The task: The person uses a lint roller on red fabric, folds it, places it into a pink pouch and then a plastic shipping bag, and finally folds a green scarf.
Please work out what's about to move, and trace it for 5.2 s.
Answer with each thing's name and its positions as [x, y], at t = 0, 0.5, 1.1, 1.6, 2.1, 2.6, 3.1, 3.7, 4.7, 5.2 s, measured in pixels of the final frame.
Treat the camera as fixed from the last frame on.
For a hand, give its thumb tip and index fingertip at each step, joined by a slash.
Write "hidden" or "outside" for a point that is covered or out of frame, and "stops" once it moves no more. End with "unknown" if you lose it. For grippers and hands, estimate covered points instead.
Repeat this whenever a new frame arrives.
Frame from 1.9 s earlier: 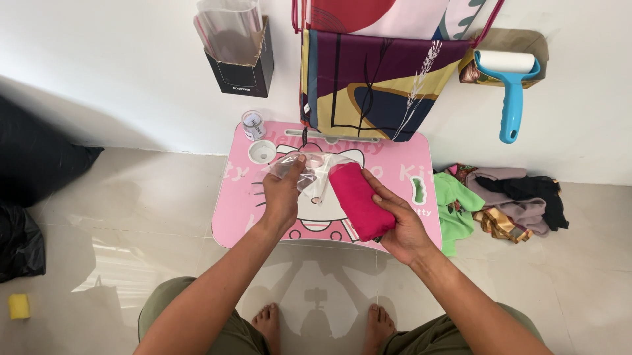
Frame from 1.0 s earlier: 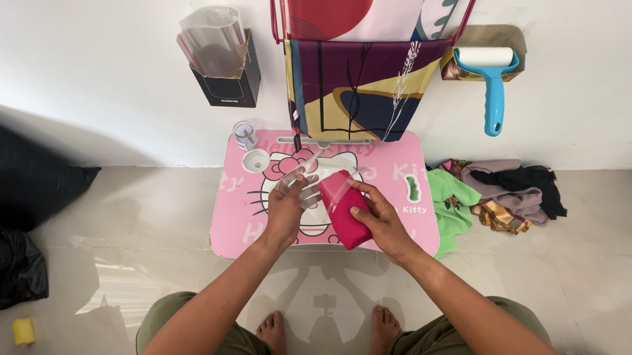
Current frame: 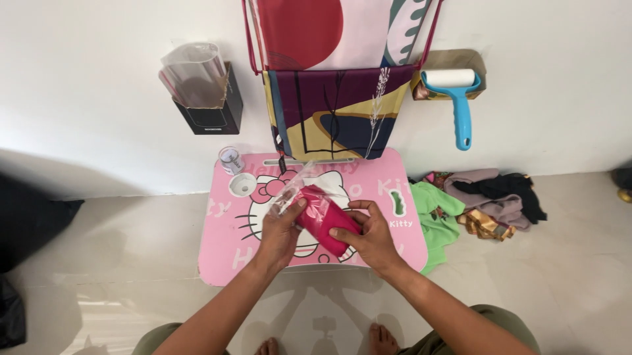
folded magenta cloth: [327, 220] [321, 210] [314, 211] [300, 205] [302, 205] [305, 201] [296, 202] [285, 196] [298, 204] [309, 205]
clear plastic bag: [311, 199] [310, 201] [303, 202] [301, 207] [304, 206] [309, 204] [306, 209] [305, 210] [319, 221] [328, 224]
left hand: [308, 199]/[297, 189] [329, 216]/[317, 209] [303, 205]/[307, 207] [320, 209]/[315, 219] [321, 208]/[322, 204] [309, 199]/[316, 197] [275, 190]/[300, 188] [254, 184]/[279, 178] [272, 188]/[303, 194] [293, 195]/[311, 200]
right hand: [330, 234]/[349, 205] [321, 233]/[359, 190] [318, 240]/[357, 185] [321, 240]/[348, 187] [326, 242]/[355, 187] [324, 232]/[352, 184] [323, 240]/[353, 177] [343, 247]/[363, 234] [333, 241]/[304, 220] [324, 237]/[308, 214]

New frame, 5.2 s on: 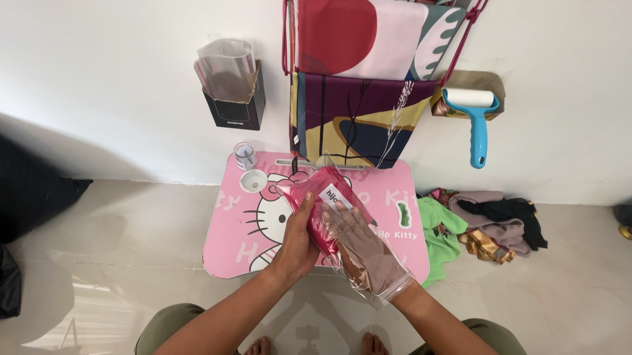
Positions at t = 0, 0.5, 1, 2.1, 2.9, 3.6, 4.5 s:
left hand: [310, 195]/[326, 202] [318, 195]/[326, 197] [318, 190]/[327, 192] [323, 192]/[331, 199] [321, 212]/[334, 198] [312, 213]/[328, 221] [322, 212]/[338, 211]
right hand: [336, 239]/[322, 215] [335, 250]/[325, 212] [325, 243]/[321, 206] [332, 242]/[328, 206] [327, 253]/[335, 200] [338, 235]/[328, 207] [348, 241]/[338, 208]

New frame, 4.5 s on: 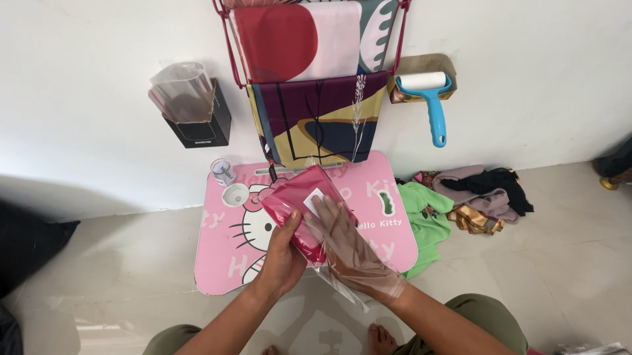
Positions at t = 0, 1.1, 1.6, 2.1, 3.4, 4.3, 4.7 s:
folded magenta cloth: [307, 211] [315, 218] [311, 211] [313, 212] [299, 206] [294, 202] [287, 197]
clear plastic bag: [325, 231] [331, 238] [325, 230] [329, 231] [322, 223] [320, 220] [311, 211]
left hand: [296, 214]/[313, 210] [311, 226]/[320, 216] [297, 216]/[306, 216] [317, 229]/[317, 217] [305, 220]/[301, 209] [294, 216]/[293, 207] [282, 210]/[284, 201]
right hand: [324, 238]/[307, 207] [319, 258]/[310, 223] [327, 259]/[316, 229] [326, 237]/[322, 209] [335, 236]/[320, 212] [350, 247]/[321, 219] [359, 264]/[327, 230]

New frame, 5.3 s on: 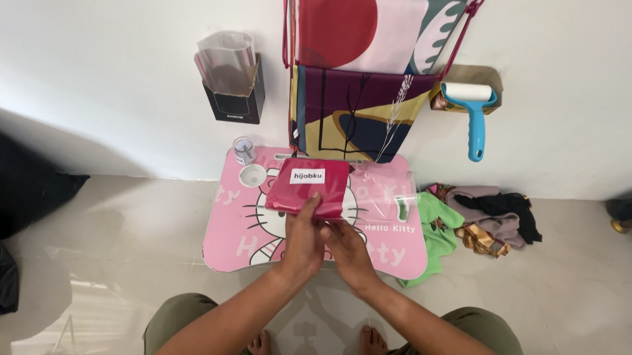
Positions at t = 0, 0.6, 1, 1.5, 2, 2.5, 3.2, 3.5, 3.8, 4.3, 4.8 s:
folded magenta cloth: [308, 188] [345, 202] [343, 238] [340, 229] [335, 229] [336, 229] [337, 232] [338, 231] [339, 231] [338, 220] [334, 224]
clear plastic bag: [338, 191] [364, 177] [352, 208] [347, 205] [339, 208] [340, 208] [341, 214] [340, 215] [343, 212] [340, 205] [334, 209]
left hand: [315, 198]/[318, 189] [344, 258]/[349, 266] [331, 218]/[324, 195] [330, 218]/[323, 201] [327, 211]/[324, 199] [323, 209]/[322, 196] [317, 203]/[323, 200] [313, 200]/[321, 198] [316, 200]/[319, 200] [313, 195]/[314, 198] [311, 197]/[311, 199]
right hand: [325, 232]/[319, 217] [375, 206]/[372, 189] [377, 230]/[368, 204] [374, 212]/[371, 197] [368, 209]/[366, 197] [372, 206]/[371, 197] [373, 214]/[377, 210] [377, 209]/[377, 207] [379, 207]/[380, 201] [369, 203]/[371, 199] [365, 205]/[372, 201]

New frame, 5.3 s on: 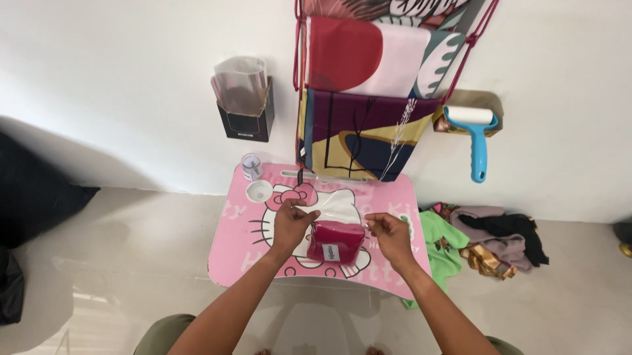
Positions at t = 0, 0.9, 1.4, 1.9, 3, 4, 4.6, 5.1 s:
clear plastic bag: [336, 228] [336, 239] [333, 242] [340, 248] [337, 243] stops
left hand: [318, 214]/[306, 207] [316, 227]/[301, 222] [312, 233]/[306, 207] [316, 223]/[316, 225] [325, 234]/[311, 251] [334, 247]/[336, 226] [333, 244]/[328, 221] [325, 237]/[300, 213]
right hand: [371, 224]/[367, 217] [364, 239]/[358, 231] [358, 239]/[357, 237] [356, 263]/[362, 237] [351, 226]/[361, 232] [338, 242]/[339, 223] [339, 243]/[343, 222] [340, 246]/[357, 225]

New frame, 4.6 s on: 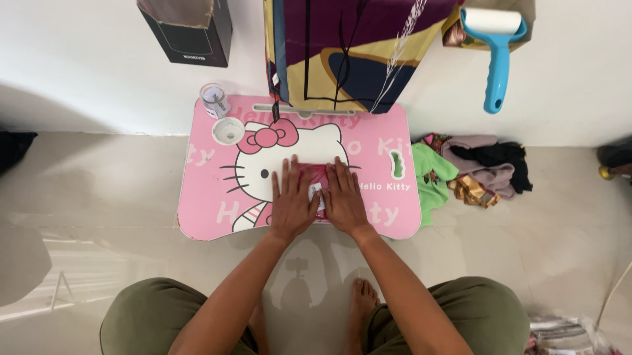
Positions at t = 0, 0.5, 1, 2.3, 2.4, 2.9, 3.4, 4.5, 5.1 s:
folded magenta cloth: [317, 189] [321, 193] [334, 180] outside outside outside hidden hidden hidden
clear plastic bag: [317, 189] [321, 193] [334, 180] outside outside outside hidden hidden hidden
light green scarf: [433, 177] [433, 177] [433, 177] [433, 177] [433, 177] [433, 177] [433, 177] [353, 208] [305, 177]
left hand: [317, 191]/[310, 165] [307, 183]/[277, 158] [322, 163]/[316, 160] outside outside [381, 244]/[383, 211] [351, 282]/[347, 233] [323, 188]/[336, 169] [224, 117]/[238, 106]
right hand: [323, 189]/[327, 165] [325, 193]/[343, 169] [338, 176]/[363, 157] outside outside [474, 242]/[473, 231] [407, 225]/[402, 221] [395, 160]/[402, 117] [349, 134]/[344, 140]

